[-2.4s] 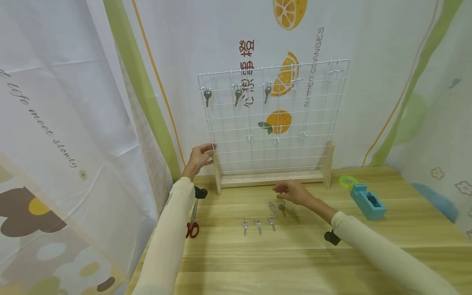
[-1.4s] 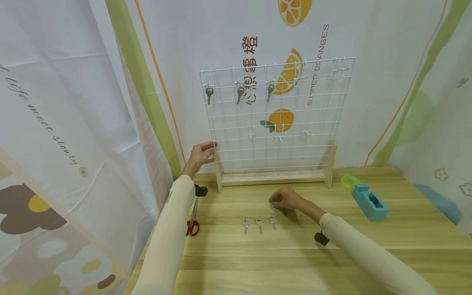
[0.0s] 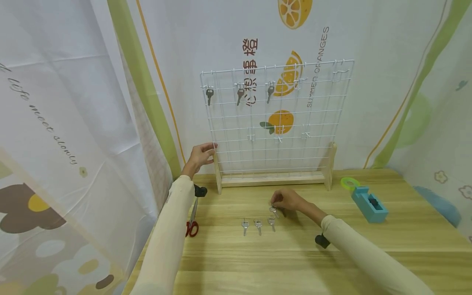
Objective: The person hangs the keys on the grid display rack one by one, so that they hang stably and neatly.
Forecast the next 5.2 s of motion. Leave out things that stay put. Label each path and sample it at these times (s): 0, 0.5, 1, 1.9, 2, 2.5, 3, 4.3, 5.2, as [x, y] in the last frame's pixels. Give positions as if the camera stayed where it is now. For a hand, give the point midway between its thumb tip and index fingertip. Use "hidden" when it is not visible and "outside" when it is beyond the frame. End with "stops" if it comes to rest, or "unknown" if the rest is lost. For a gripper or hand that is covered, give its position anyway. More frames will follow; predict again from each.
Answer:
silver key with ring: [274, 211] [272, 204] [274, 192] [282, 155] [284, 149] [294, 121] [304, 100] [298, 92] [299, 91]
right hand: [273, 206] [272, 200] [275, 185] [284, 145] [285, 139] [297, 112] [309, 86] [303, 79] [307, 87]

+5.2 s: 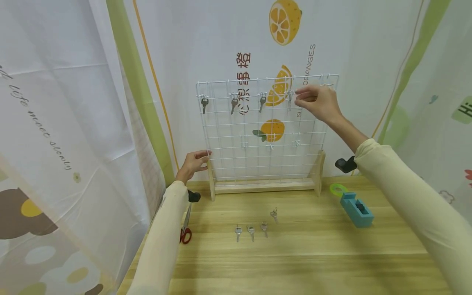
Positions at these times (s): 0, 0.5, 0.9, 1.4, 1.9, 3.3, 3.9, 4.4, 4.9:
right hand: [297, 98] [293, 115] [290, 135] [288, 153] [287, 166] [280, 202] [278, 209] [275, 209] [277, 206]

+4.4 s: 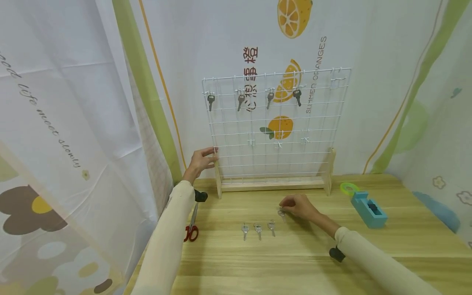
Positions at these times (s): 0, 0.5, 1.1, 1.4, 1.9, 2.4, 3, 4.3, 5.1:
silver key with ring: [282, 214] [284, 212] [293, 200] [302, 185] [314, 165] [321, 143] [334, 110] [335, 93] [333, 91]
right hand: [282, 209] [285, 205] [295, 193] [304, 178] [316, 156] [324, 132] [338, 99] [344, 80] [344, 92]

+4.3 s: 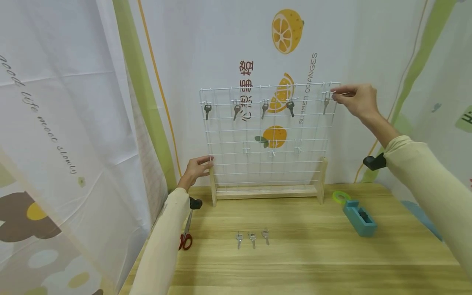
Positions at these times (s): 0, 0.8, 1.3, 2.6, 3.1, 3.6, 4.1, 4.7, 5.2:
right hand: [334, 92] [334, 104] [319, 131] [279, 175] [269, 189] [258, 205] [247, 219] [240, 230] [238, 236]

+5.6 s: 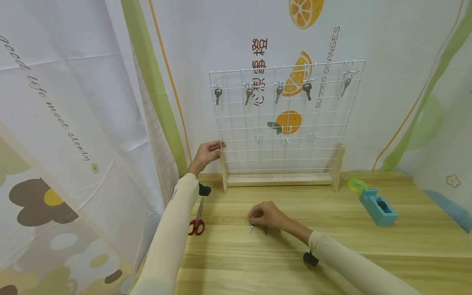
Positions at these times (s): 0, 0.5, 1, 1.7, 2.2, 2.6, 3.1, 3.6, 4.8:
silver key with ring: [251, 229] [251, 219] [251, 204] [255, 178] [259, 162] [259, 153] [259, 149] stops
right hand: [250, 222] [250, 211] [251, 196] [256, 170] [260, 154] [259, 144] [258, 140] [259, 139] [264, 152]

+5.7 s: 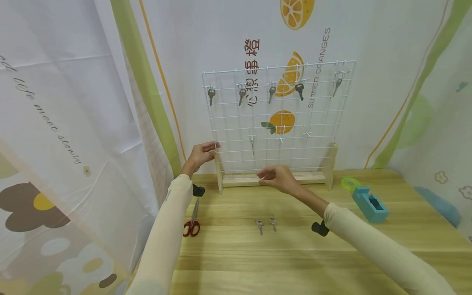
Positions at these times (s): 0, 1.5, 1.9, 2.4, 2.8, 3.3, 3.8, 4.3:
silver key with ring: [260, 225] [260, 225] [260, 227] [261, 225] [264, 217] [272, 202] [278, 187] [281, 167]
right hand: [258, 181] [256, 221] [256, 221] [260, 218] [264, 209] [272, 195] [279, 178] [283, 158]

